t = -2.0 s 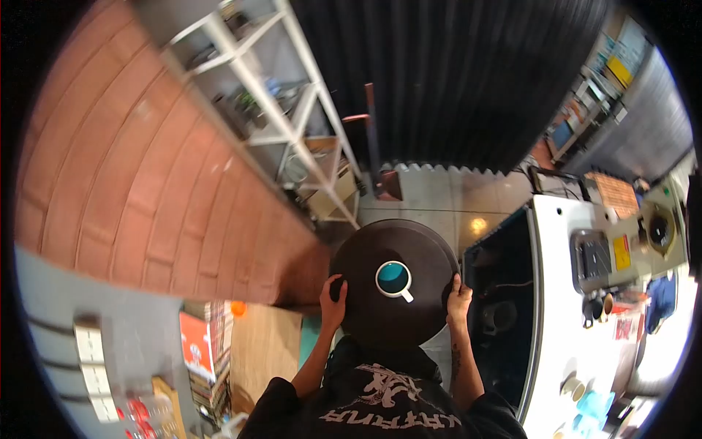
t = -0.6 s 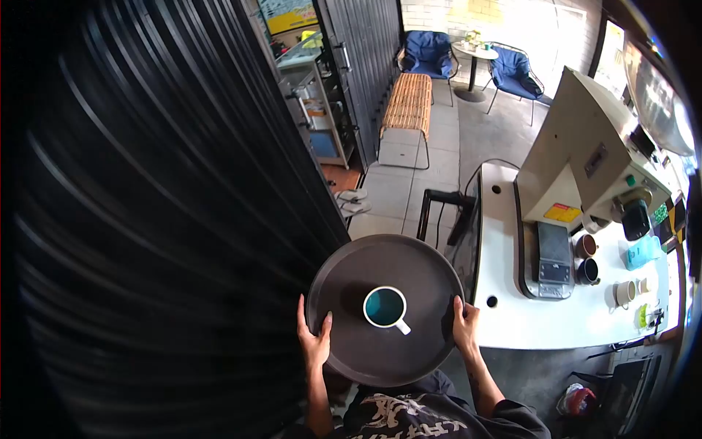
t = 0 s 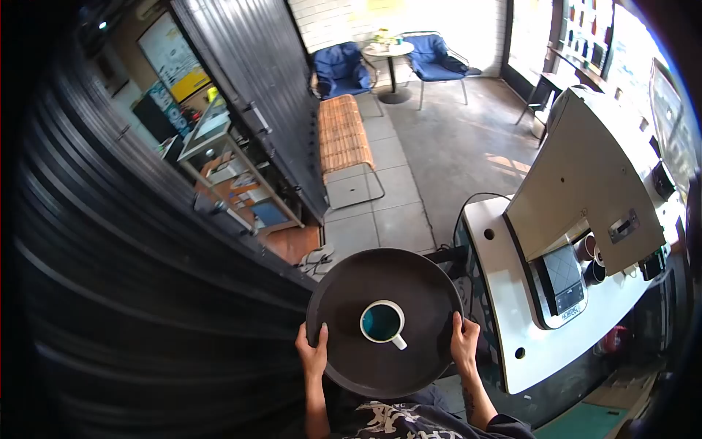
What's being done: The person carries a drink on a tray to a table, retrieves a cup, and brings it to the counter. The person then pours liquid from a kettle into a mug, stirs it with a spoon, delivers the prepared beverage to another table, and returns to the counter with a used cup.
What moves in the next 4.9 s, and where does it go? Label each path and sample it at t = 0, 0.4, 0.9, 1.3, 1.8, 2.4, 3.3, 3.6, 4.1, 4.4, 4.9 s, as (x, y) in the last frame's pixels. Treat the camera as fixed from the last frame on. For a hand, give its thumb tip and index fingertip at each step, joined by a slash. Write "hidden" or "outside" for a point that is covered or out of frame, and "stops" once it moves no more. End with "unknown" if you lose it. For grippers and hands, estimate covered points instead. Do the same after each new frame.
round dark serving tray: (385, 324) (380, 232) (388, 152) (406, 102) (422, 73) (418, 56) (394, 40) (386, 35) (373, 34) (368, 39) (362, 42)
large white mug: (382, 323) (380, 232) (388, 148) (406, 101) (422, 72) (418, 55) (394, 40) (385, 35) (371, 35) (365, 39) (357, 42)
left hand: (325, 325)/(319, 320) (325, 221)/(325, 223) (345, 143)/(336, 145) (370, 93)/(369, 97) (392, 66)/(392, 69) (395, 53)/(390, 64) (375, 45)/(374, 52) (367, 38)/(372, 46) (357, 40)/(358, 46) (356, 34)/(357, 40) (351, 37)/(352, 43)
right hand: (457, 312)/(456, 331) (446, 242)/(441, 264) (441, 156)/(439, 174) (449, 110)/(449, 122) (457, 79)/(457, 87) (446, 52)/(448, 58) (412, 32)/(415, 36) (402, 28)/(402, 31) (387, 25)/(387, 30) (387, 24)/(386, 28) (383, 36)/(384, 37)

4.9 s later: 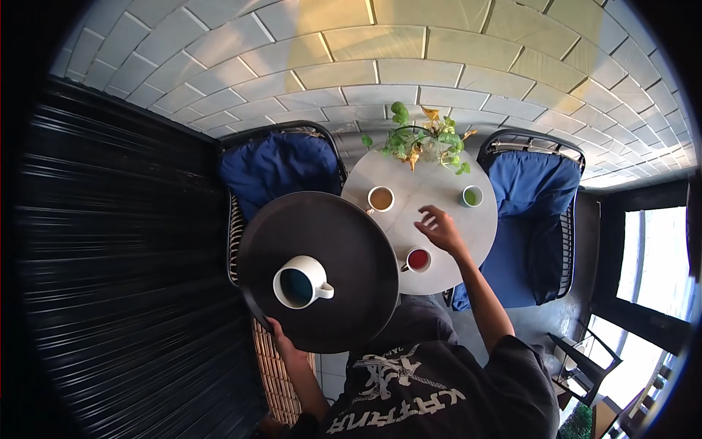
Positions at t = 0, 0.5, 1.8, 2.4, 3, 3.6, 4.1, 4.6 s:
round dark serving tray: (318, 272) (318, 289) (329, 283) (339, 275) (336, 279) (333, 291) (339, 286) (360, 269)
large white mug: (299, 282) (303, 303) (313, 294) (321, 284) (316, 287) (317, 302) (323, 294) (344, 273)
small cream cup with brown drink: (381, 199) (378, 200) (433, 219) (450, 229) (447, 227) (385, 205) (387, 198) (387, 198)
left hand: (267, 317)/(279, 306) (277, 339)/(286, 328) (284, 329)/(294, 318) (291, 317)/(299, 308) (290, 321)/(298, 314) (292, 336)/(300, 327) (294, 327)/(302, 318) (306, 303)/(315, 295)
right hand: (416, 224)/(420, 211) (384, 218)/(378, 182) (428, 233)/(440, 204) (443, 242)/(458, 215) (440, 242)/(453, 214) (385, 219)/(389, 191) (400, 210)/(408, 180) (460, 206)/(468, 184)

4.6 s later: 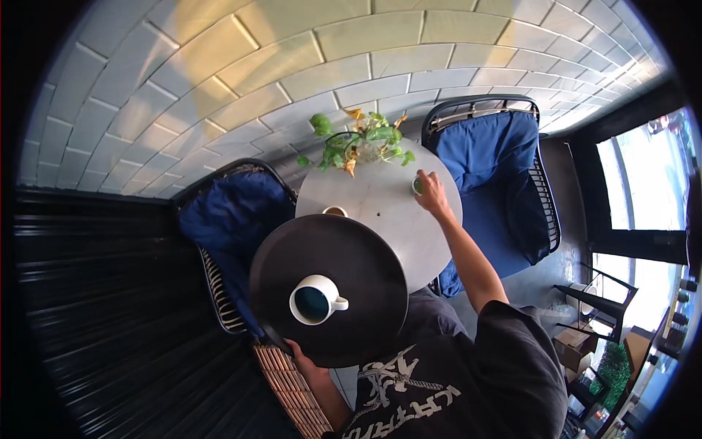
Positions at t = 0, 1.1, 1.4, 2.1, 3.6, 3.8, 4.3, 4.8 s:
round dark serving tray: (329, 291) (367, 261) (388, 263) (405, 267) (320, 282) (317, 283) (311, 290) (314, 300)
large white mug: (315, 300) (353, 260) (379, 260) (406, 273) (428, 194) (426, 198) stops
teal handleless cup: (420, 187) hidden hidden hidden (398, 228) stops
left hand: (286, 338)/(295, 327) (303, 288)/(313, 281) (324, 284)/(328, 279) (344, 288)/(341, 284) (276, 328)/(286, 318) (274, 329)/(284, 317) (274, 339)/(283, 325) (278, 349)/(287, 339)
right hand: (415, 196)/(418, 172) (459, 223)/(468, 208) (419, 302)/(436, 240) (404, 293)/(408, 249) (417, 207)/(433, 178) (416, 211)/(431, 181) (405, 243)/(407, 215) (395, 242)/(398, 217)

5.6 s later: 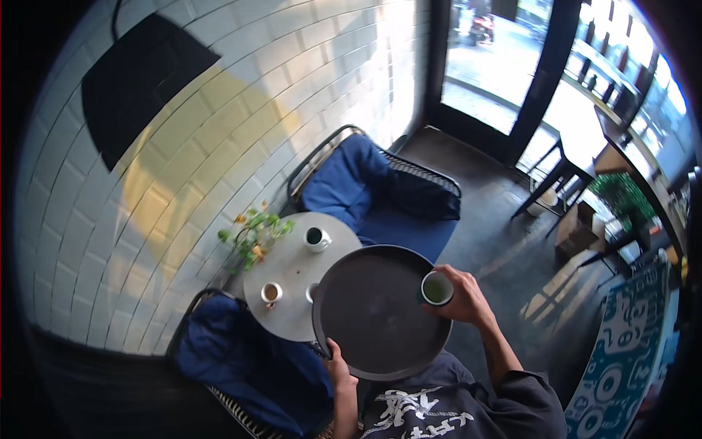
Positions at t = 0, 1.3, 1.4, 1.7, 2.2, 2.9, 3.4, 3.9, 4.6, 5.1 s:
round dark serving tray: (381, 313) (592, 242) (594, 232) (579, 199) (546, 229) (553, 234) (547, 232) (566, 210) (621, 327) (606, 411)
teal handleless cup: (435, 289) (609, 242) (611, 232) (612, 203) (566, 203) (562, 202) (559, 202) (592, 200) (639, 325) (600, 416)
left hand: (327, 339)/(337, 342) (577, 218)/(567, 230) (578, 208)/(573, 221) (563, 183)/(563, 198) (537, 226)/(532, 243) (544, 235)/(542, 251) (537, 234)/(537, 249) (548, 203)/(550, 215) (624, 290)/(615, 297) (626, 380)/(617, 384)
right hand: (427, 306)/(435, 271) (607, 238)/(614, 234) (608, 228)/(615, 224) (608, 198)/(613, 197) (562, 199)/(564, 199) (551, 192)/(557, 189) (555, 191)/(561, 191) (592, 195)/(593, 196) (638, 315)/(646, 323) outside

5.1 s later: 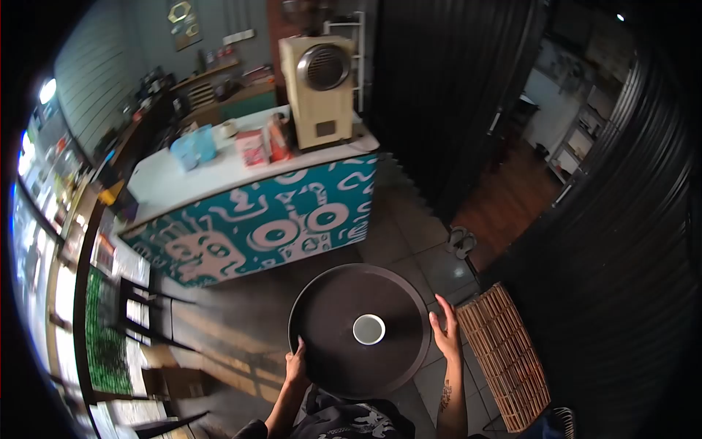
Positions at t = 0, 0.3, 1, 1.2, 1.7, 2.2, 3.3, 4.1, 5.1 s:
round dark serving tray: (360, 331) (415, 255) (447, 145) (438, 127) (416, 95) (386, 77) (287, 78) (250, 87) (248, 93)
teal handleless cup: (369, 329) (419, 266) (451, 153) (442, 134) (419, 102) (387, 85) (290, 81) (252, 91) (251, 92)
left hand: (302, 335)/(313, 342) (362, 250)/(365, 262) (414, 145)/(406, 138) (409, 131)/(400, 125) (390, 97)/(385, 98) (366, 83)/(360, 83) (279, 82)/(273, 87) (241, 95)/(236, 99) (237, 106)/(237, 111)
right hand: (430, 315)/(437, 295) (463, 258)/(469, 249) (478, 146)/(479, 145) (465, 126)/(463, 125) (437, 94)/(437, 96) (403, 81)/(402, 76) (298, 75)/(296, 76) (263, 83)/(263, 83) (253, 90)/(253, 86)

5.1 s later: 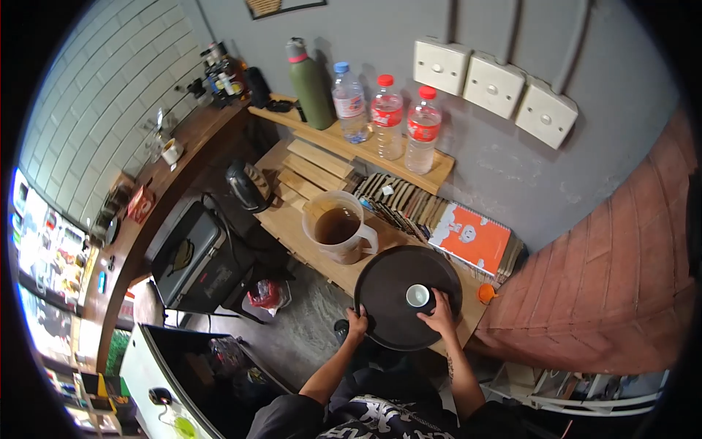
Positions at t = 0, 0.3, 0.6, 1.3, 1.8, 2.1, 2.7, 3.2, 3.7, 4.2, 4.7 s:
teal handleless cup: (418, 296) (420, 294) (396, 297) outside outside outside outside stops
left hand: (361, 303)/(357, 307) (352, 321)/(352, 324) (332, 361)/(330, 356) outside outside outside outside outside outside outside outside
right hand: (419, 313)/(433, 289) (404, 303)/(419, 287) (381, 309)/(395, 293) outside outside outside outside outside outside outside outside

